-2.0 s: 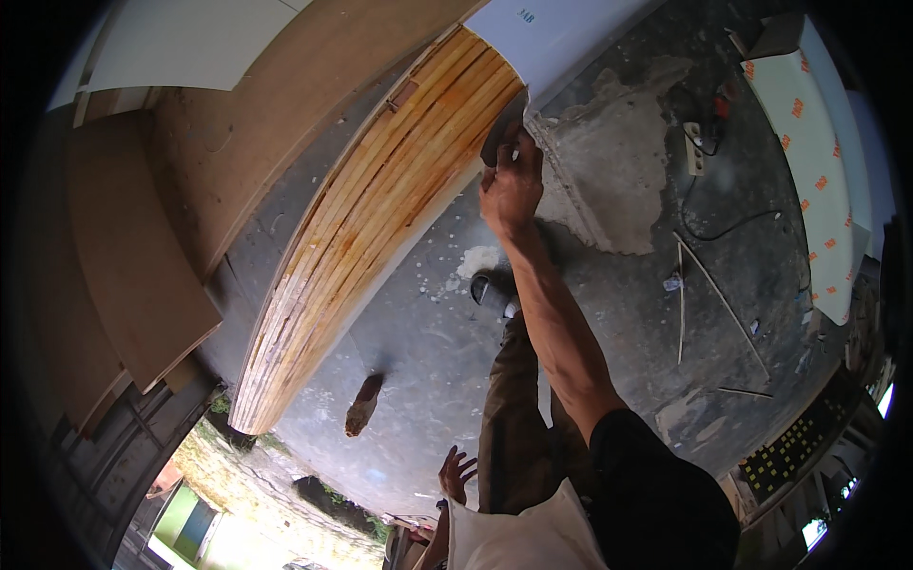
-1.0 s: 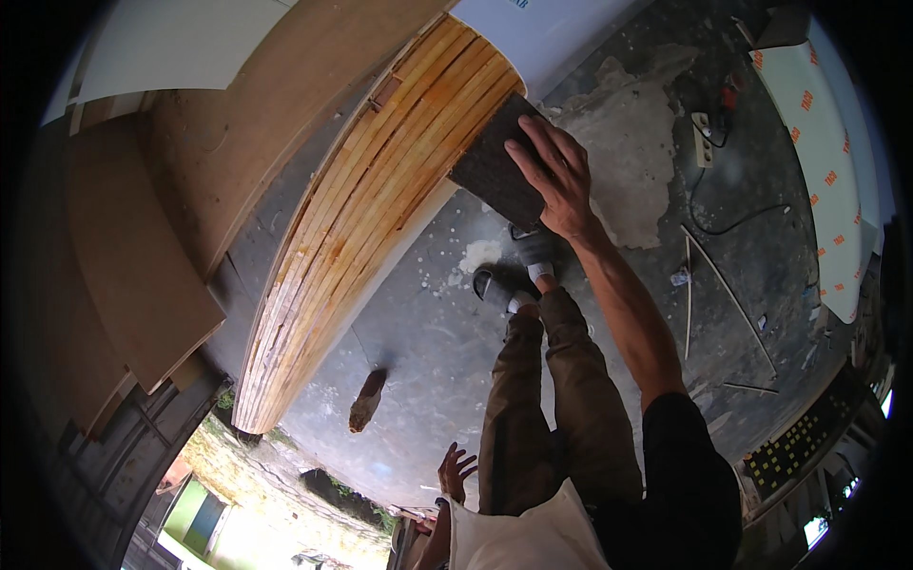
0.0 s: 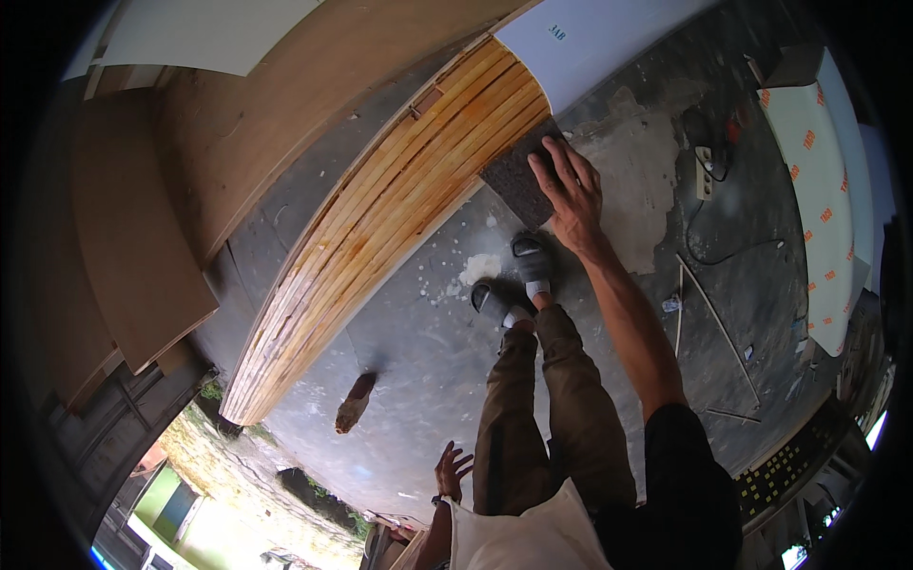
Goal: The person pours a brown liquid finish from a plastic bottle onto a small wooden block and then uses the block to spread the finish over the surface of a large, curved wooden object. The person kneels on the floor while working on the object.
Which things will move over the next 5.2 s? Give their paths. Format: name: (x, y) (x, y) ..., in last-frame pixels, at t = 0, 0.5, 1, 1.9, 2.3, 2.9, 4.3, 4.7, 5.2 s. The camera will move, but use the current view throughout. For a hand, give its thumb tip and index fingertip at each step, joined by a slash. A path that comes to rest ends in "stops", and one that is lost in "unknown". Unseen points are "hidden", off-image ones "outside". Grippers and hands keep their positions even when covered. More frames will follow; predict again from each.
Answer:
flat wood-grain spreader block with dark back: (531, 172) (485, 129) (512, 193) (534, 176) (479, 247) (413, 178) (535, 172) (531, 194) (483, 229)
left hand: (451, 451)/(451, 440) (454, 443)/(454, 432) (450, 441)/(451, 433) (455, 436)/(456, 426) (458, 427)/(461, 417) (455, 423)/(458, 413) (486, 434)/(487, 423) (497, 437)/(497, 425) (507, 441)/(508, 430)
right hand: (558, 187)/(532, 154) (533, 134)/(483, 110) (528, 210)/(500, 186) (528, 188)/(535, 157) (475, 262)/(479, 229) (463, 178)/(400, 163) (568, 175)/(525, 155) (578, 196)/(525, 176) (508, 225)/(461, 212)

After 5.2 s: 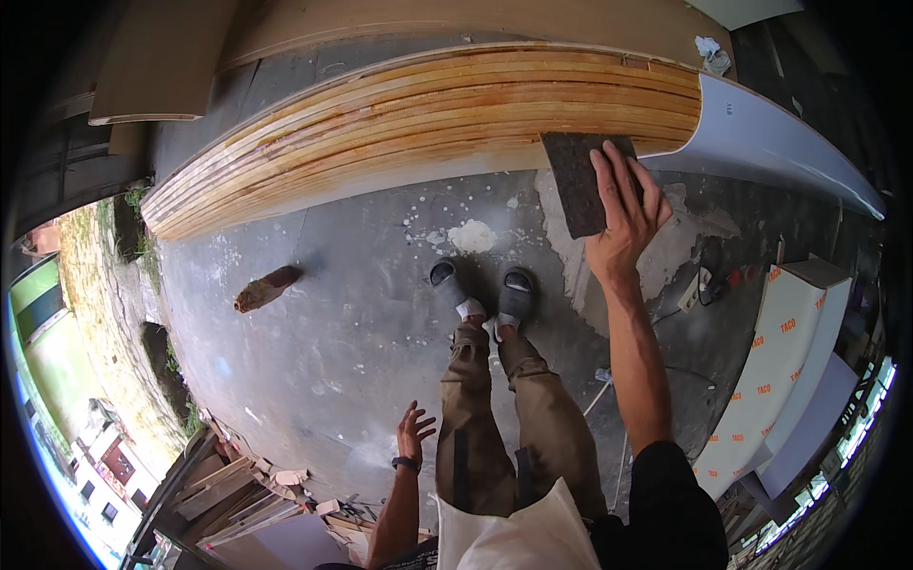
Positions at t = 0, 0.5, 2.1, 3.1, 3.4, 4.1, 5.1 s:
flat wood-grain spreader block with dark back: (591, 181) (537, 174) (308, 157) (213, 205) (280, 255) (319, 217) (249, 223)
crusty plastic bottle of brown finish: (265, 289) (265, 289) (265, 289) (265, 289) (264, 291) (265, 299) (280, 357)
left hand: (412, 410)/(413, 400) (414, 403)/(415, 393) (285, 318)/(285, 312) (281, 290)/(267, 296) (276, 288)/(261, 292) (277, 293)/(264, 297) (287, 358)/(282, 362)
right hand: (604, 195)/(595, 152) (552, 194)/(535, 155) (335, 173)/(298, 146) (227, 223)/(209, 207) (280, 275)/(285, 260) (309, 219)/(323, 216) (235, 234)/(257, 234)

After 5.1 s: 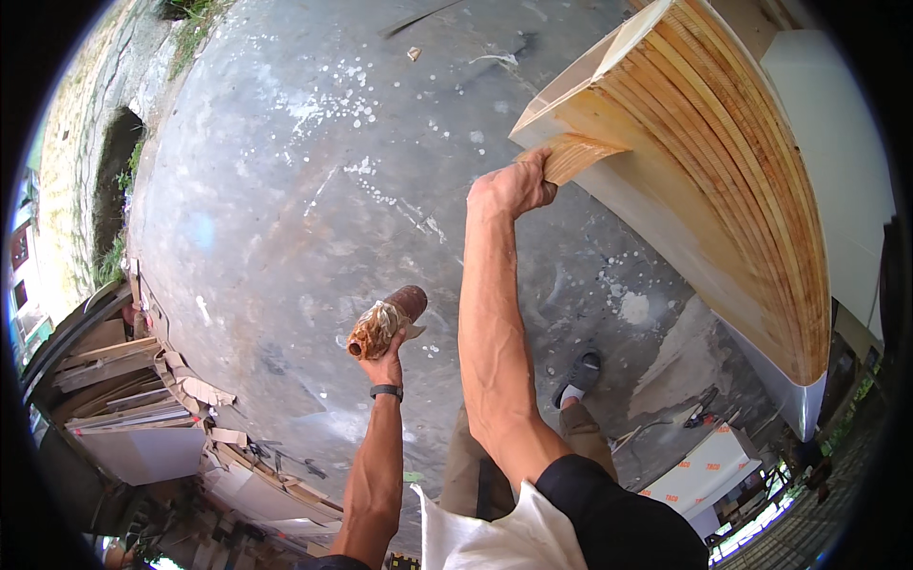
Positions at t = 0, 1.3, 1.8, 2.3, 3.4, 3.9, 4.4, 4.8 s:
flat wood-grain spreader block with dark back: (573, 158) (665, 250) (464, 137) (626, 189) (679, 302) (758, 409) (754, 421) (764, 415)
crusty plastic bottle of brown finish: (387, 323) (408, 331) (389, 347) (405, 349) (549, 408) (750, 430) (784, 416) (801, 414)
left hand: (401, 330)/(368, 322) (419, 345)/(389, 328) (408, 357)/(375, 343) (419, 362)/(389, 347) (534, 427)/(498, 391) (729, 443)/(745, 395) (761, 427)/(787, 391) (779, 422)/(808, 379)
right hand: (541, 146)/(547, 169) (652, 236)/(643, 251) (456, 154)/(463, 144) (607, 166)/(602, 171) (669, 326)/(660, 321) (747, 425)/(751, 417) (752, 430)/(750, 421) (761, 426)/(761, 414)

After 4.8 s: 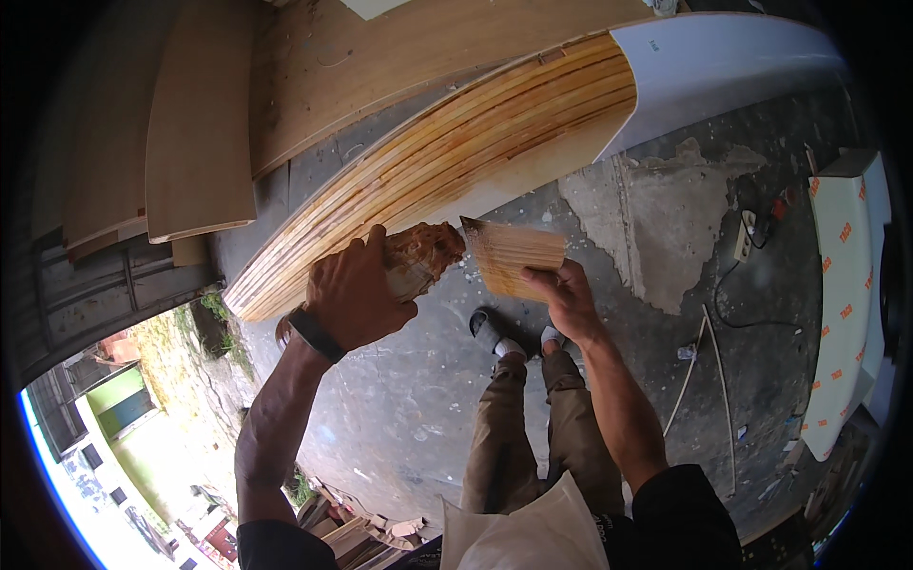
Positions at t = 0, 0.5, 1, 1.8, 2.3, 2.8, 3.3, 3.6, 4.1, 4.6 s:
flat wood-grain spreader block with dark back: (514, 259) (504, 258) (505, 258) (529, 203) (529, 186) (532, 159) (511, 166) (544, 131) (486, 165) (537, 191)
crusty plastic bottle of brown finish: (382, 276) (377, 276) (376, 276) (394, 259) (403, 231) (365, 234) (364, 329) (370, 343) (393, 330) (395, 331)
left hand: (402, 302)/(374, 239) (401, 303)/(377, 239) (402, 300)/(381, 243) (419, 282)/(398, 230) (421, 259)/(398, 199) (390, 249)/(353, 196) (370, 329)/(340, 322) (366, 340)/(346, 347) (387, 328)/(369, 343) (394, 325)/(377, 339)
right hand: (523, 273)/(514, 262) (514, 270)/(505, 263) (513, 269)/(503, 265) (535, 221)/(520, 213) (539, 201)/(521, 183) (559, 170)/(525, 145) (537, 180)/(498, 161) (581, 152)/(536, 127) (506, 173)/(476, 163) (555, 203)/(528, 188)

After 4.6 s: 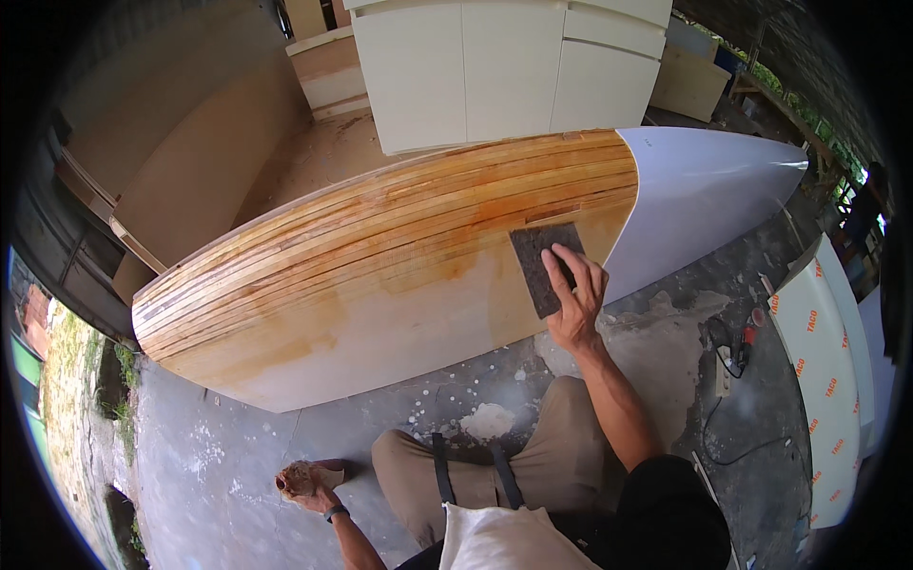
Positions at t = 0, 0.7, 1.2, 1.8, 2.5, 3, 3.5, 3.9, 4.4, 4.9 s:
flat wood-grain spreader block with dark back: (551, 266) (512, 217) (486, 154) (511, 221) (549, 146) (550, 149) (574, 257) (580, 232) (569, 227) (534, 245)
right hand: (565, 290)/(545, 252) (546, 237)/(515, 206) (530, 159)/(499, 149) (545, 238)/(512, 213) (582, 153)/(555, 143) (587, 152)/(557, 138) (588, 276)/(571, 249) (594, 259)/(577, 217) (593, 255)/(569, 216) (548, 271)/(528, 236)

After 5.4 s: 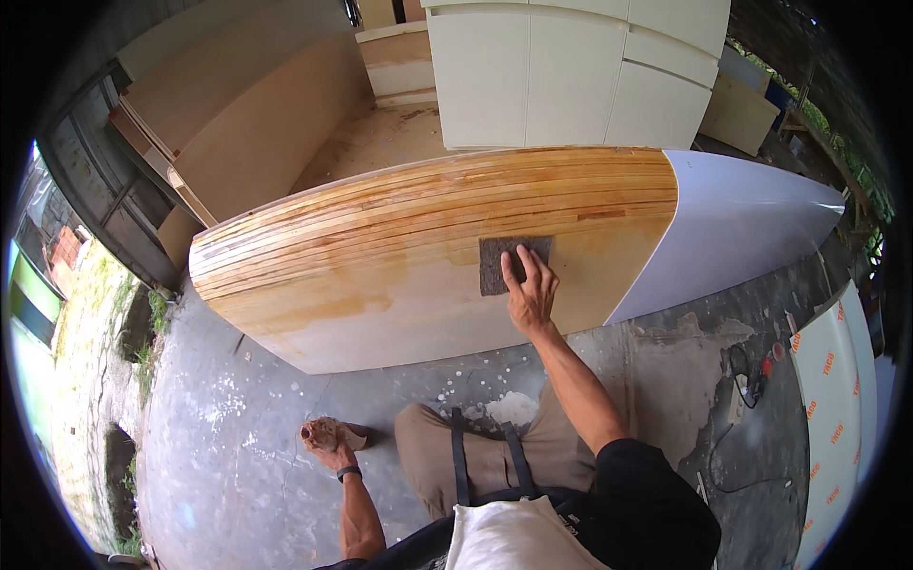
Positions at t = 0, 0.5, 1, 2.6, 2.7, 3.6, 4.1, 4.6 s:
flat wood-grain spreader block with dark back: (515, 265) (521, 220) (459, 236) (592, 333) (597, 331) (520, 382) (508, 381) (511, 381)
crusty plastic bottle of brown finish: (334, 436) (331, 439) (334, 437) (335, 416) (334, 415) (426, 374) (418, 370) (421, 366)
left hand: (339, 429)/(306, 430) (337, 431)/(303, 433) (341, 430)/(307, 433) (348, 420)/(316, 405) (348, 420)/(316, 404) (424, 394)/(425, 350) (417, 382)/(438, 344) (421, 377)/(442, 339)
right hand: (518, 280)/(503, 256) (530, 244)/(510, 210) (471, 257)/(445, 230) (591, 340)/(592, 335) (594, 338)/(597, 332) (530, 381)/(522, 377) (520, 376)/(508, 377) (522, 375)/(512, 377)

